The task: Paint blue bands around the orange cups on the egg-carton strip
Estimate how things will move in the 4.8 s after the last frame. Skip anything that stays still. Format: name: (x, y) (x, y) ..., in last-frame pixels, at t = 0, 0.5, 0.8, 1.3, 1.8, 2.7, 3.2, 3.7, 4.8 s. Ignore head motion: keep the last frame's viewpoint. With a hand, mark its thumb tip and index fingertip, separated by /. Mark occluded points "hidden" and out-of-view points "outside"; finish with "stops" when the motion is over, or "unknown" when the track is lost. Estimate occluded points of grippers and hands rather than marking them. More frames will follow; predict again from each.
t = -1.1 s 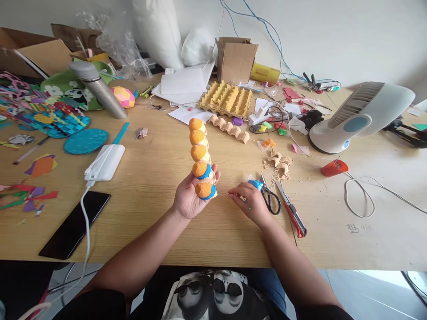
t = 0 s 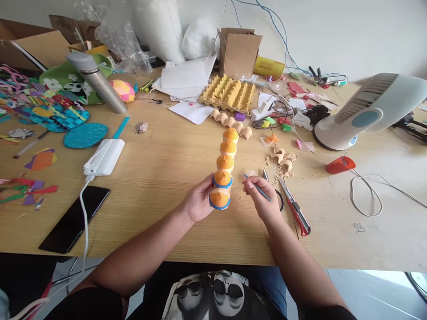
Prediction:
egg-carton strip with orange cups: (225, 167) (231, 176) stops
thin blue craft tool: (258, 188) (257, 205) (255, 202) (254, 199) (252, 199) (257, 201) (255, 203) (254, 207) (255, 207)
left hand: (216, 173)/(222, 178) (222, 176)/(226, 183) (223, 178)/(228, 185) (222, 176)/(227, 183) (224, 177)/(230, 182) (223, 179)/(228, 181) (223, 179)/(230, 183) (223, 179)/(229, 183) (223, 181)/(229, 188)
right hand: (246, 182)/(243, 185) (241, 204)/(246, 204) (239, 202)/(243, 204) (243, 201)/(246, 199) (238, 200)/(240, 202) (242, 198)/(246, 204) (239, 200)/(242, 205) (238, 202)/(239, 207) (238, 203)/(243, 210)

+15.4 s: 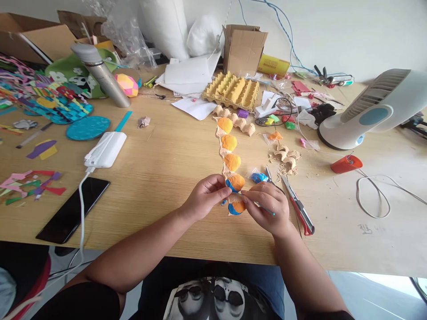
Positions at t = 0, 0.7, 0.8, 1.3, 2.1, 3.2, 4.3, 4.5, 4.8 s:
egg-carton strip with orange cups: (231, 165) (232, 168) (232, 168) (231, 167) (231, 167) (231, 167) (233, 173) (236, 177) (237, 177)
thin blue craft tool: (257, 204) (262, 197) (262, 197) (259, 196) (259, 199) (262, 203) (261, 200) stops
left hand: (229, 189)/(226, 191) (227, 185)/(227, 185) (227, 185)/(227, 185) (226, 185)/(227, 185) (225, 186)/(226, 185) (225, 185)/(226, 184) (221, 183)/(228, 186) (222, 184)/(231, 189) (224, 185)/(232, 190)
right hand: (244, 196)/(240, 196) (247, 193)/(246, 199) (248, 193)/(246, 199) (244, 192)/(242, 196) (245, 195)/(244, 200) (246, 197)/(242, 199) (249, 196)/(247, 202) stops

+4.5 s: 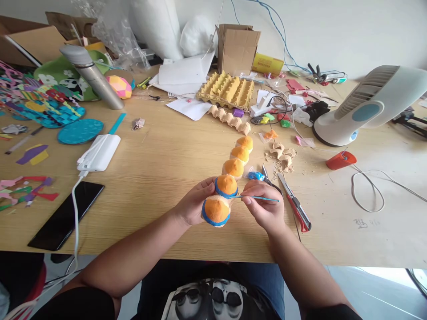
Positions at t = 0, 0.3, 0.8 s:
thin blue craft tool: (257, 197) (258, 196) (261, 189)
right hand: (242, 196)/(242, 202) (242, 193)/(245, 201) (251, 186)/(252, 192)

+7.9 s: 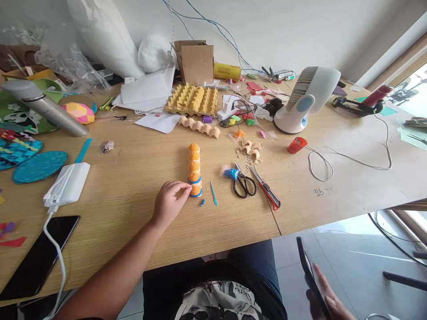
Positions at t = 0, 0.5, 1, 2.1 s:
black smartphone in a case: hidden hidden (304, 270) (295, 243)
left hand: (189, 188)/(190, 190) (187, 187)/(188, 189) (184, 185)/(186, 188) (182, 184)/(185, 182)

